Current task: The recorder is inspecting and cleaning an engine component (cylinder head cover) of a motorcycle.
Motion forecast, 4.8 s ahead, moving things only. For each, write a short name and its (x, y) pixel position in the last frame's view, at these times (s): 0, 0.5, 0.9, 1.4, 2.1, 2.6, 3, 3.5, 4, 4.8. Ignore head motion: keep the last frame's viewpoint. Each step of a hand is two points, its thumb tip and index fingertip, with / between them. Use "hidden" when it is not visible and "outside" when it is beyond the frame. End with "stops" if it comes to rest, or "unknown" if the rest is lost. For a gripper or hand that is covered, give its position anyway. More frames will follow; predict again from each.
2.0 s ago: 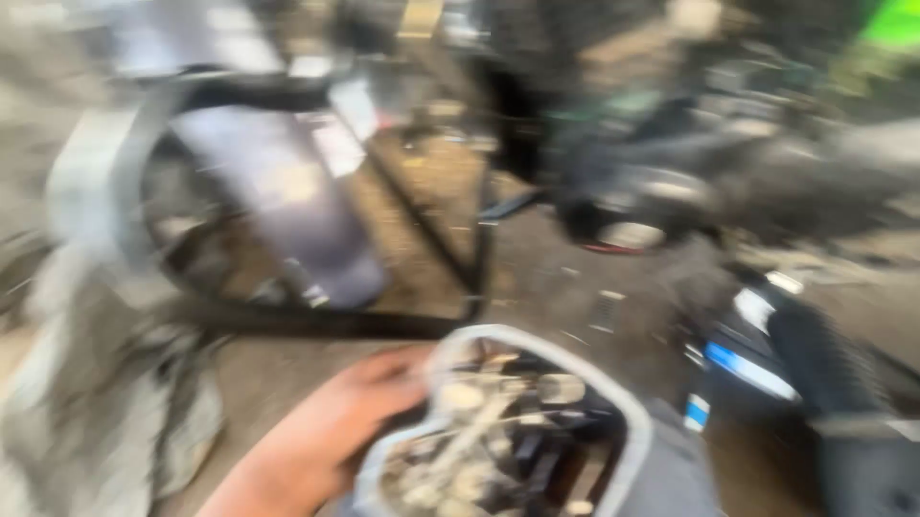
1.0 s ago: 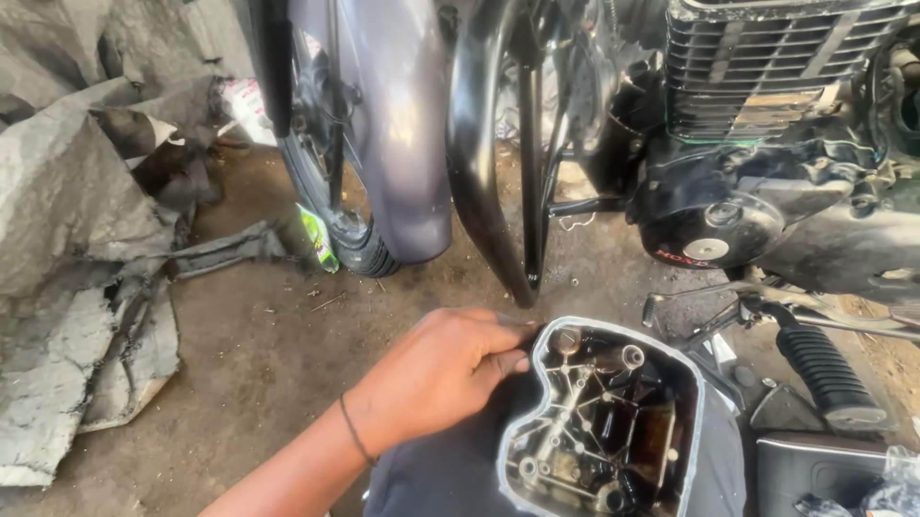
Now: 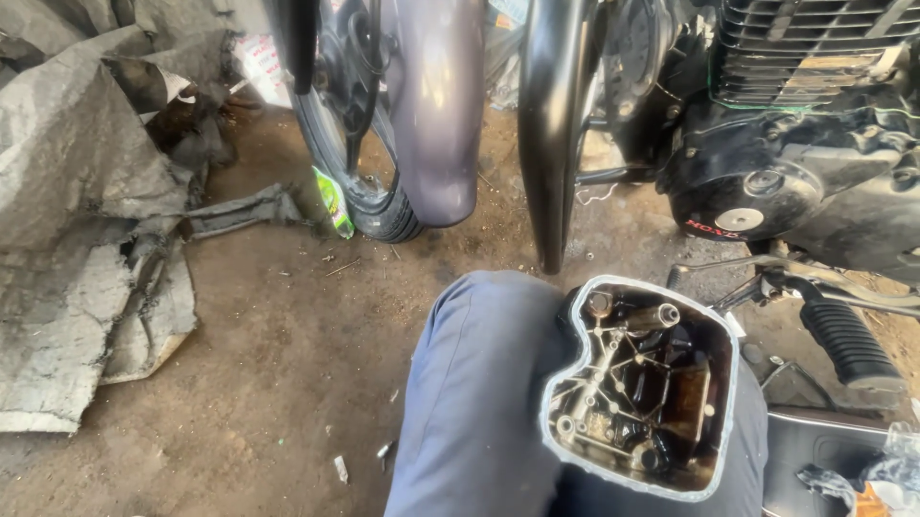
grey rubber gasket loop: hidden hidden outside (733, 450) (717, 389) outside (737, 421) (669, 398) (671, 394) (674, 402)

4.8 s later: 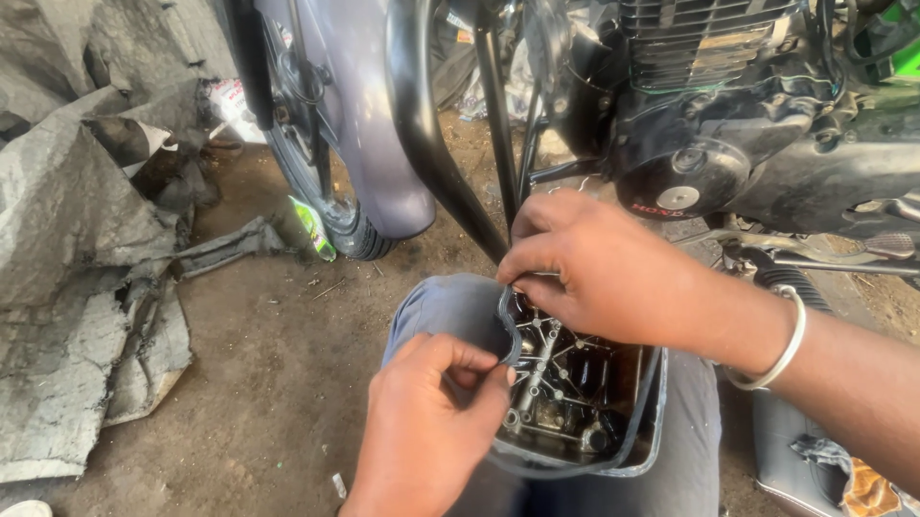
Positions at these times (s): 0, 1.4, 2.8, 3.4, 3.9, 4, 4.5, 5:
black metal cylinder head cover: (581, 376) (546, 366) (542, 365) (534, 370) (527, 368) (530, 369) (540, 365) (550, 364)
grey rubber gasket loop: (575, 376) (549, 367) (545, 366) (537, 371) (531, 370) (534, 370) (544, 367) (553, 367)
left hand: (503, 378)/(489, 363) (485, 393)/(479, 394) (472, 329)/(474, 306) (497, 295)/(495, 306) (486, 305)/(485, 307) (487, 307)/(483, 309) (493, 299)/(487, 305) (492, 280)/(492, 293)
right hand: (526, 297)/(509, 280) (513, 366)/(519, 342) (535, 359)/(523, 329) (520, 378)/(501, 341) (513, 380)/(499, 330) (517, 379)/(502, 326) (535, 309)/(503, 284) (541, 307)/(509, 277)

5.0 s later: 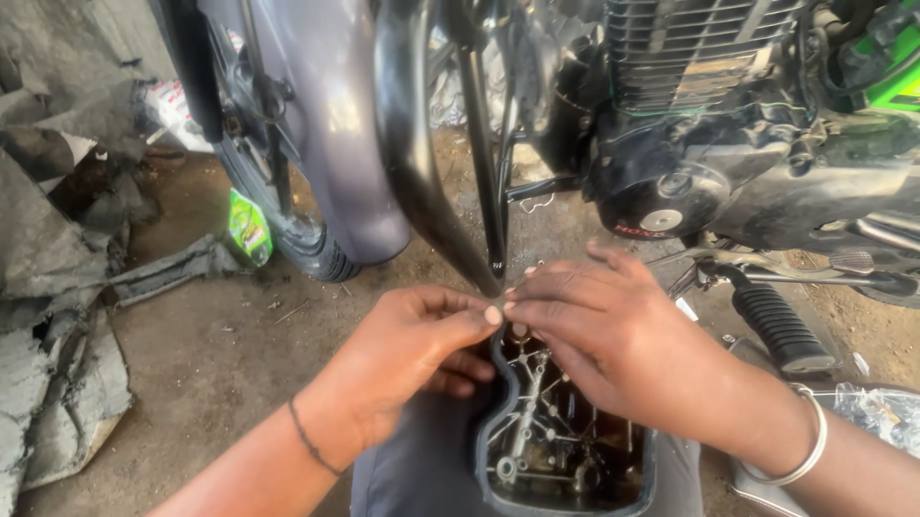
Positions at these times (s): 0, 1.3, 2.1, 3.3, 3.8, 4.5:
black metal cylinder head cover: (566, 411) (580, 392) (569, 415) (563, 417) (559, 417) (545, 445)
grey rubber gasket loop: (566, 411) (580, 392) (569, 415) (563, 417) (559, 417) (545, 445)
left hand: (496, 316)/(493, 325) (544, 304)/(511, 323) (563, 305)/(550, 318) (596, 310)/(578, 324) (606, 314)/(582, 327) (603, 346)/(582, 359)
right hand: (550, 345)/(516, 314) (567, 310)/(557, 310) (576, 316)/(570, 316) (635, 326)/(633, 338) (643, 340)/(637, 340) (630, 389)/(627, 381)

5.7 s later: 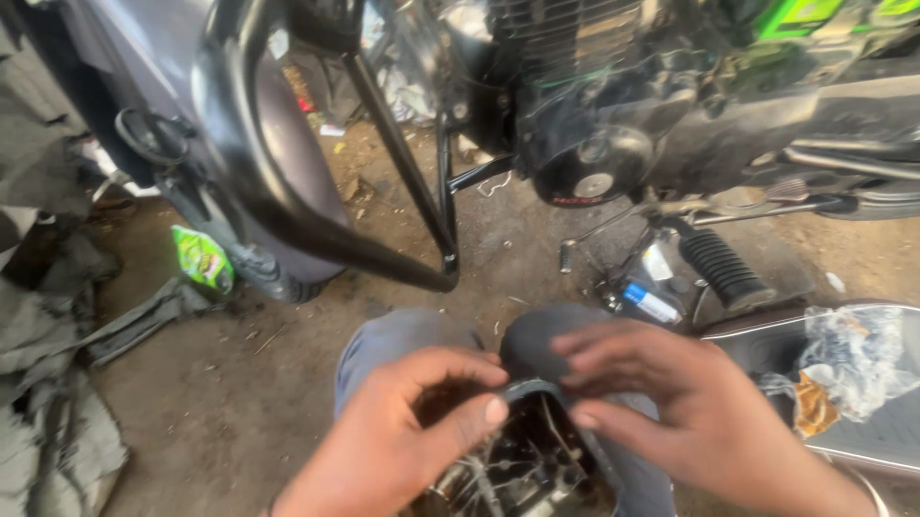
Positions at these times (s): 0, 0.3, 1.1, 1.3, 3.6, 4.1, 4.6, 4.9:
black metal cylinder head cover: (510, 467) (528, 475) (552, 476) (535, 481) (536, 470) (544, 482) (546, 476) (555, 476)
grey rubber gasket loop: (510, 467) (528, 475) (551, 483) (535, 485) (536, 474) (543, 484) (546, 479) (555, 480)
left hand: (495, 417)/(499, 388) (497, 435)/(502, 400) (485, 414)/(496, 394) (469, 424)/(480, 403) unknown
right hand: (589, 420)/(577, 374) outside/(734, 444) outside/(689, 426) outside/(648, 470) outside/(659, 504) outside outside outside

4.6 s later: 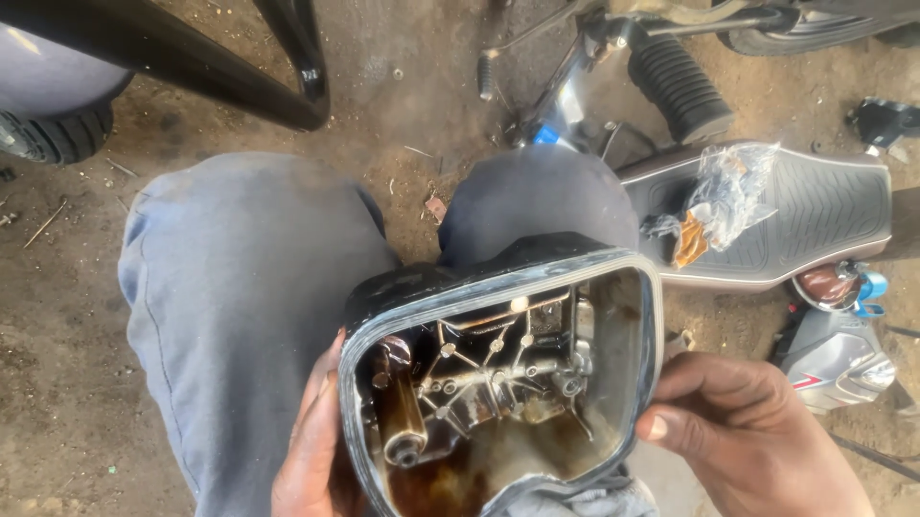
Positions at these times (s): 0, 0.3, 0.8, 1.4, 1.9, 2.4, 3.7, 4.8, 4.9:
black metal cylinder head cover: (497, 382) (508, 380) (507, 386) (501, 410) (503, 415) (492, 424) (476, 455) (476, 443) (473, 444)
grey rubber gasket loop: (497, 386) (508, 384) (507, 391) (501, 410) (503, 415) (492, 424) (476, 455) (476, 443) (473, 444)
left hand: (319, 450)/(363, 394) (333, 363)/(368, 324) (338, 375)/(362, 324) (358, 489)/(351, 391) (357, 478)/(355, 385) (340, 512)/(314, 394) (466, 341)/(482, 257) (467, 312)/(475, 232) (470, 314)/(474, 226)
right hand: (654, 421)/(648, 409) (666, 411)/(658, 405) (659, 380)/(656, 376) (661, 352)/(659, 348) (669, 311)/(660, 303) (672, 317)/(644, 288) (595, 279)/(577, 232) (518, 265)/(497, 231) (522, 275)/(495, 228)

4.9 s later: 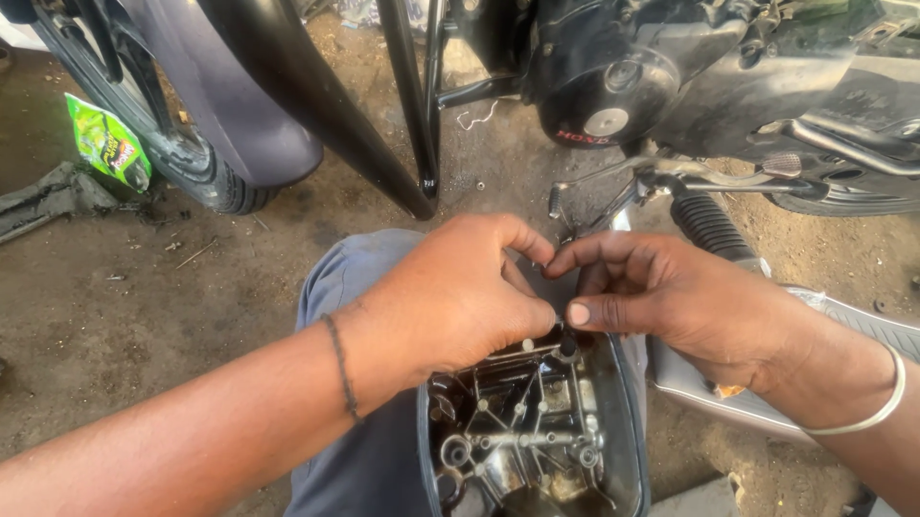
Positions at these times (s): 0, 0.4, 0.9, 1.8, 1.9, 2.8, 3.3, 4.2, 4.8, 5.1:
black metal cylinder head cover: (532, 427) (536, 431) (540, 433) (533, 437) (543, 442) (543, 442) (540, 440) (560, 435) (576, 436) (573, 423)
grey rubber gasket loop: (532, 427) (536, 431) (540, 433) (533, 437) (543, 442) (543, 442) (540, 440) (566, 439) (584, 440) (583, 428)
left hand: (546, 324)/(550, 272) (486, 353)/(469, 281) (473, 351)/(468, 289) (454, 399)/(419, 296) (433, 451)/(398, 332) (442, 511)/(375, 395) (428, 457)/(392, 400) outside/(490, 350) (511, 473)/(551, 422) (528, 462)/(559, 385)
right hand: (577, 315)/(558, 283) (583, 330)/(553, 270) (574, 336)/(553, 277) (610, 337)/(585, 287) (646, 354)/(615, 292) (683, 378)/(650, 323) (755, 368)/(654, 308) (742, 494)/(680, 429) (677, 500)/(654, 437) outside

